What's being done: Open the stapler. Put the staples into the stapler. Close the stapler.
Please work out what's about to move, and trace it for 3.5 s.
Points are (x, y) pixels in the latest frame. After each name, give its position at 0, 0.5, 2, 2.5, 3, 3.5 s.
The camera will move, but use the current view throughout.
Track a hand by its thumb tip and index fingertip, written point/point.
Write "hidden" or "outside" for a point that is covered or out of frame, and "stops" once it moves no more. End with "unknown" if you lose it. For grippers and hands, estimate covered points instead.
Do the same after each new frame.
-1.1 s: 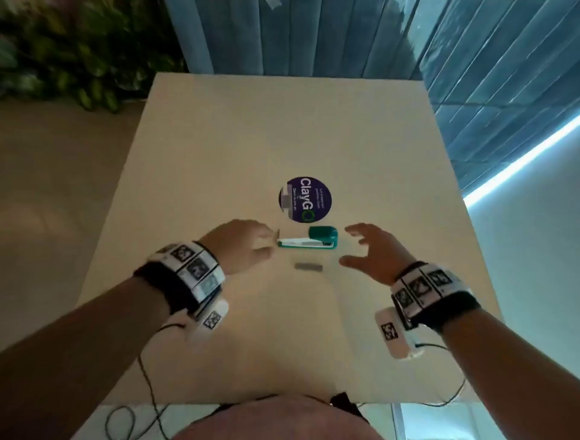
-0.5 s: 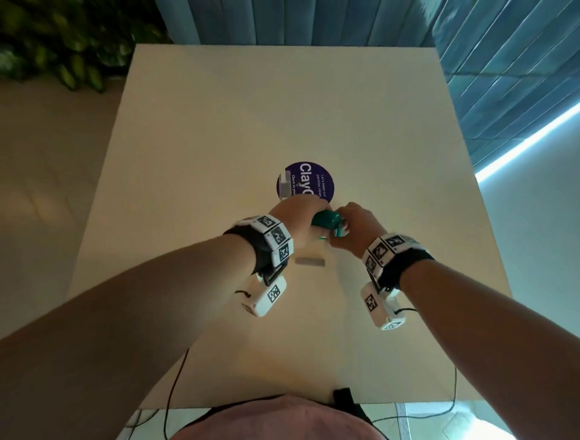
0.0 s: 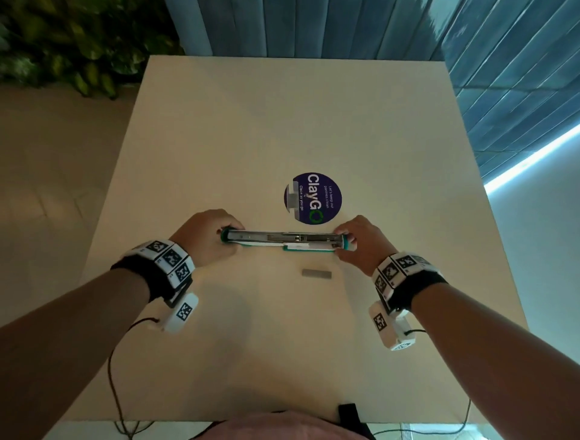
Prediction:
teal and white stapler: (288, 239) (283, 240) (277, 240) (287, 238) (328, 240) (322, 240)
strip of silver staples: (316, 273) (316, 273) (317, 239) (323, 241) hidden hidden
left hand: (238, 250)/(245, 235) (241, 250)/(244, 235) (241, 251)/(244, 234) (234, 242)/(238, 222) (325, 248)/(331, 230) (307, 251)/(312, 225)
right hand: (336, 253)/(334, 236) (305, 276)/(306, 252) (316, 239)/(310, 235) (335, 255)/(333, 238) (341, 256)/(336, 235) (341, 256)/(339, 234)

